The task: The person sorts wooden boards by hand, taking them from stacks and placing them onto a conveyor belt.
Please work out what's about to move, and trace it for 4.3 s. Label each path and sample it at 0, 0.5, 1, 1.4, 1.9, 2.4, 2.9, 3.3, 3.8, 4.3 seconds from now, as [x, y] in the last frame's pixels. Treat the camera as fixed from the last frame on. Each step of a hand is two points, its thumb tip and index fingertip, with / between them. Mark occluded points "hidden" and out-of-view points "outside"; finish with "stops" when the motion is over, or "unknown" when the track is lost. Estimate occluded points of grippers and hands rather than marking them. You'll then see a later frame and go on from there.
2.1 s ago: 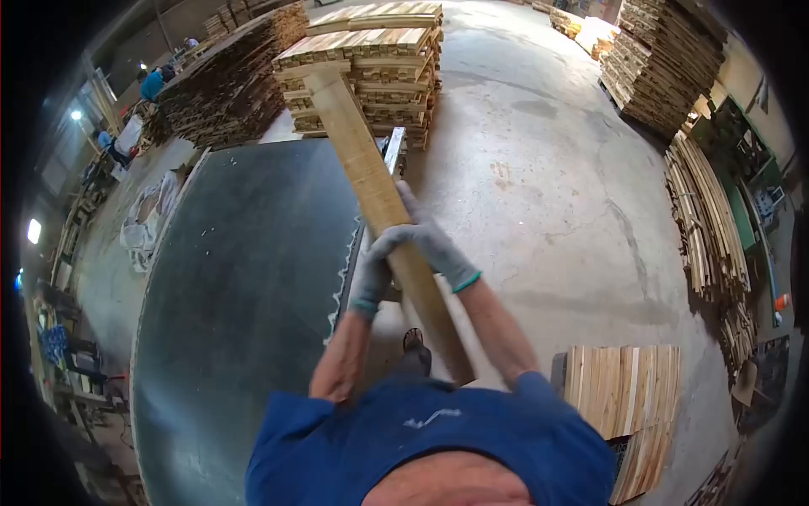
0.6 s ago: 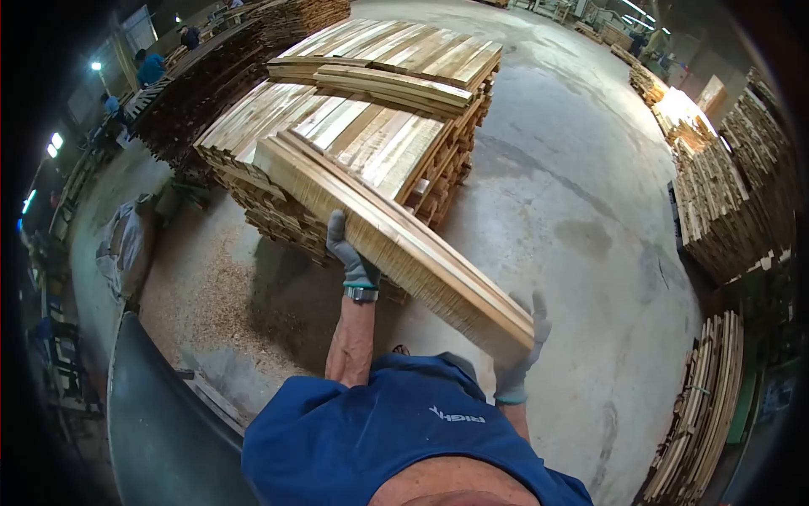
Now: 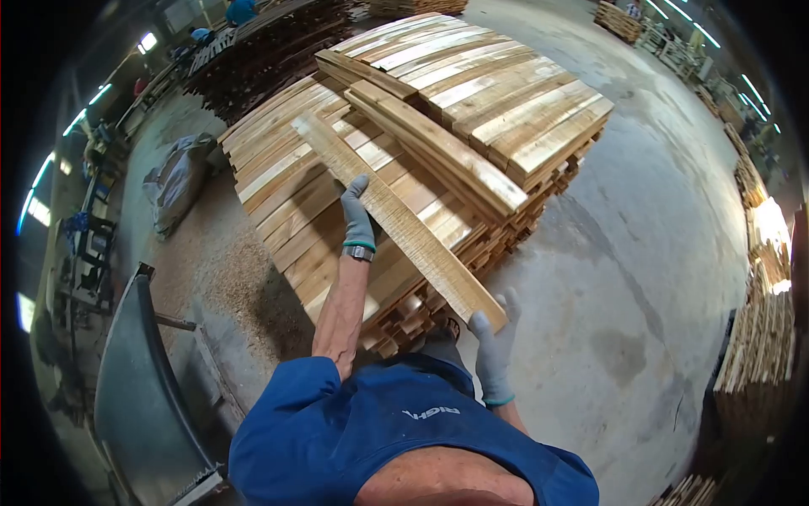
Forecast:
bundle of light wooden boards: [394, 221] [420, 164] [415, 159] [413, 154] [412, 152] [368, 135] [344, 109] stops
left hand: [363, 177]/[363, 169] [393, 131]/[380, 126] [391, 128]/[356, 135] [384, 119]/[359, 129] [410, 142]/[386, 151] [358, 126]/[342, 124] [329, 86]/[324, 86] [334, 84]/[333, 87] [329, 86]/[332, 89] [320, 88]/[331, 88]
right hand: [475, 316]/[508, 293] [495, 223]/[521, 223] [487, 212]/[516, 214] [483, 212]/[520, 212] [488, 216]/[512, 219] [427, 179]/[441, 176] [407, 215]/[428, 189] [406, 211]/[426, 189] stops

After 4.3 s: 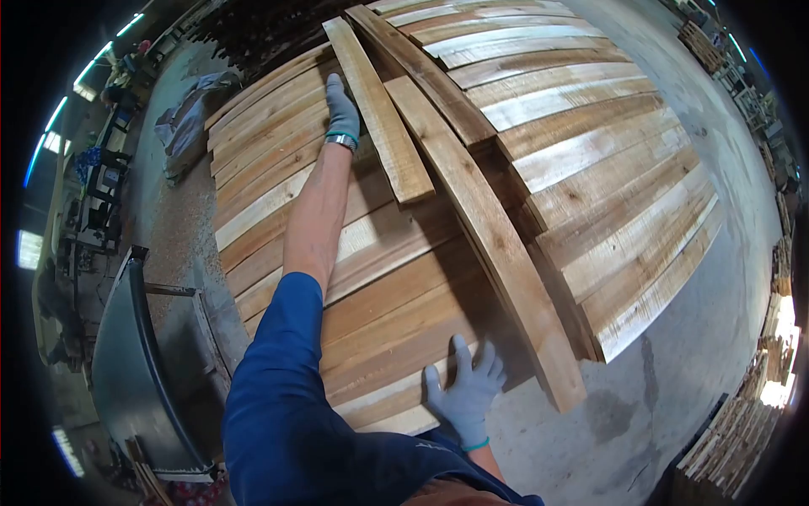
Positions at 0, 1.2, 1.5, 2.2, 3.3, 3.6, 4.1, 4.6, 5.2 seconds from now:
bundle of light wooden boards: [373, 108] [370, 98] [370, 98] [370, 98] [363, 96] [373, 92] [401, 97] [388, 94] [394, 89]
left hand: [336, 77]/[357, 74] [334, 115]/[329, 115] [260, 338]/[254, 301] outside/[254, 494] [142, 258]/[158, 247] [181, 102]/[199, 94] [303, 15]/[319, 23] [347, 14]/[363, 22] [337, 16]/[349, 25]
right hand: [433, 369]/[459, 338] [434, 375]/[457, 344] [436, 375]/[460, 345] [399, 408]/[439, 370] [448, 191]/[458, 175] [448, 190]/[463, 186] [472, 210]/[480, 213] [435, 187]/[450, 197] [449, 180]/[455, 190]

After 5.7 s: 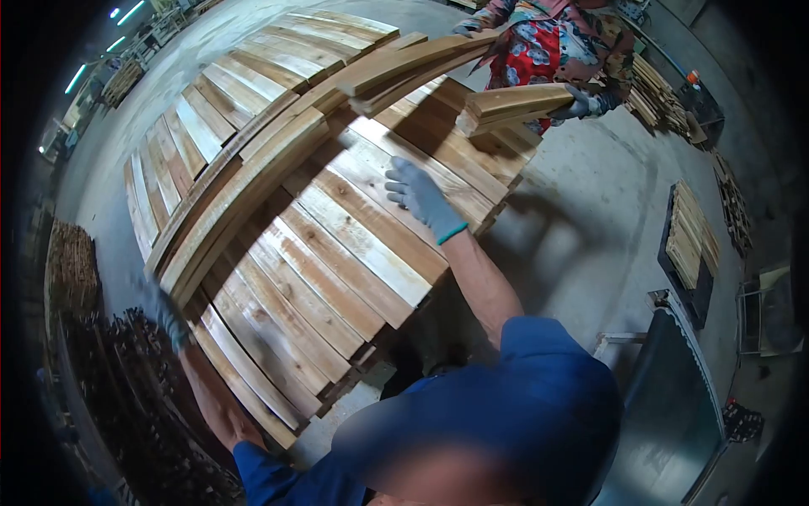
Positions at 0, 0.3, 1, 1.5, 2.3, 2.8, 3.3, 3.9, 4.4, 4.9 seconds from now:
bundle of light wooden boards: [518, 108] [518, 108] [518, 108] [417, 143] [270, 257] [275, 246] [266, 248] [265, 244] [257, 239] [249, 237]
left hand: [152, 274]/[134, 274] [288, 133]/[270, 99] [369, 126]/[356, 107] [427, 133]/[426, 125] [218, 314]/[224, 264] [154, 349]/[164, 340] [175, 331]/[179, 319] [166, 331]/[169, 322] [159, 329]/[175, 317] [159, 319]/[170, 310]
right hand: [400, 158]/[392, 165] [464, 160]/[454, 165] [577, 150]/[555, 148] [438, 109]/[440, 114] [241, 260]/[252, 255] [227, 249]/[244, 246] [244, 234]/[262, 249] [375, 120]/[379, 113] [362, 123]/[361, 126] [356, 122]/[352, 136]

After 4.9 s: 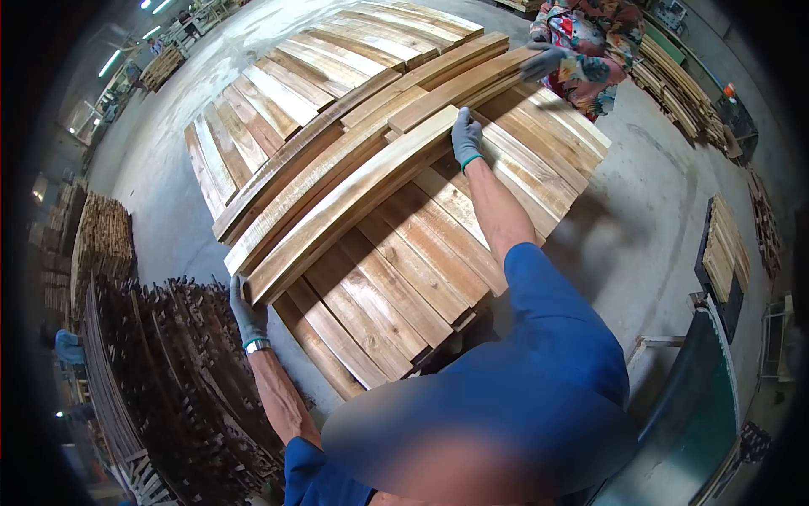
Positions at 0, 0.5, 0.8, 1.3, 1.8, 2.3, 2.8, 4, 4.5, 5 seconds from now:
bundle of light wooden boards: hidden hidden [716, 478] [716, 478] [716, 478] [716, 478] [716, 478] [711, 443] [754, 355] [765, 337]
left hand: [231, 277]/[242, 270] [223, 337]/[220, 324] [497, 264]/[464, 225] [720, 261]/[721, 246] [749, 234]/[750, 231] [754, 265]/[755, 267] [765, 360]/[767, 366] [741, 429]/[734, 437] [769, 367]/[760, 381] [755, 388]/[745, 401]
right hand: [464, 105]/[454, 118] [618, 227]/[604, 219] [597, 372]/[588, 372] [707, 367]/[713, 376] [710, 377]/[709, 389] [725, 381]/[721, 393] [735, 401]/[731, 412] [743, 429]/[733, 430] [761, 347]/[757, 353] [760, 322]/[755, 323]

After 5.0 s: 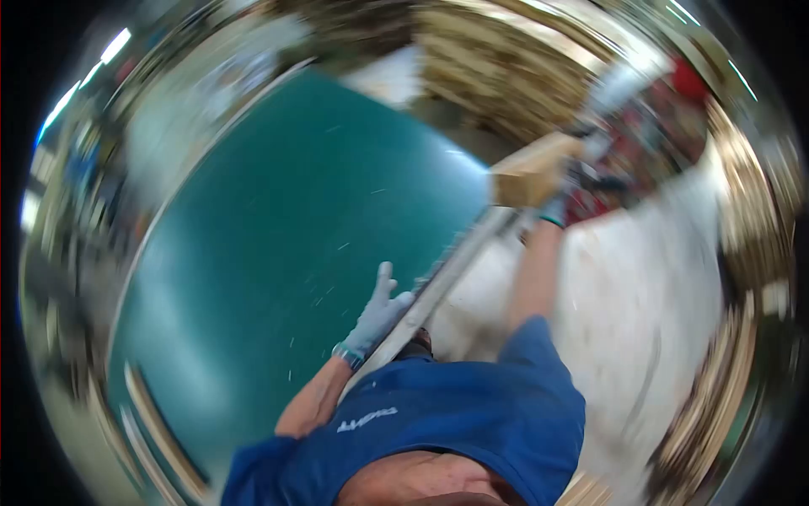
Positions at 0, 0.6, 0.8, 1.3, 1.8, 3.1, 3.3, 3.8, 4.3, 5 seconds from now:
bundle of light wooden boards: [162, 433] [162, 433] [161, 438] [178, 433] [261, 358] [494, 91] hidden hidden hidden hidden
bundle of pale wooden boards: [147, 458] [147, 458] [147, 458] [147, 458] [147, 458] [147, 458] [147, 458] [155, 491] [168, 488] [281, 375]
left hand: [407, 296]/[383, 266] [201, 454]/[184, 461] [198, 472]/[176, 477] [209, 467]/[192, 462] [270, 459]/[255, 418] [269, 184]/[271, 161] [185, 363]/[176, 354] outside [209, 504]/[199, 491] [289, 410]/[271, 351]
right hand: [557, 154]/[548, 148] [291, 280]/[291, 266] [239, 395]/[239, 380] [216, 451]/[215, 427] [252, 378]/[247, 375] [521, 107]/[494, 103] [405, 185]/[398, 182] [216, 419]/[225, 403] [188, 478]/[196, 461] [305, 330]/[286, 314]

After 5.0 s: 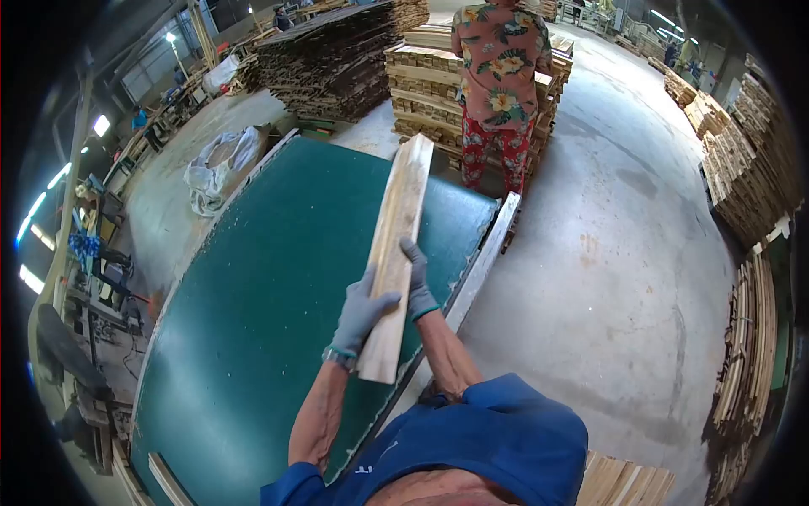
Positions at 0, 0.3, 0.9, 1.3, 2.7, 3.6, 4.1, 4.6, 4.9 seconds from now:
bundle of pale wooden boards: [396, 253] [420, 179] [396, 154] [382, 153] hidden hidden hidden hidden hidden
bundle of light wooden boards: [169, 481] [169, 481] [169, 481] [169, 481] outside [287, 408] [389, 245] [420, 179] hidden
left hand: [396, 296]/[372, 268] [422, 233]/[394, 203] [417, 250]/[414, 211] [413, 252]/[415, 217] outside [302, 464]/[271, 426] [375, 340]/[344, 283] [328, 243]/[322, 207] [209, 413]/[195, 392]
right hand: [403, 238]/[384, 239] [432, 164]/[411, 166] [426, 154]/[406, 152] [436, 150]/[406, 146] [281, 431]/[292, 415] [286, 403]/[274, 407] [408, 200]/[391, 203] [416, 151]/[402, 156] [380, 237]/[384, 235]

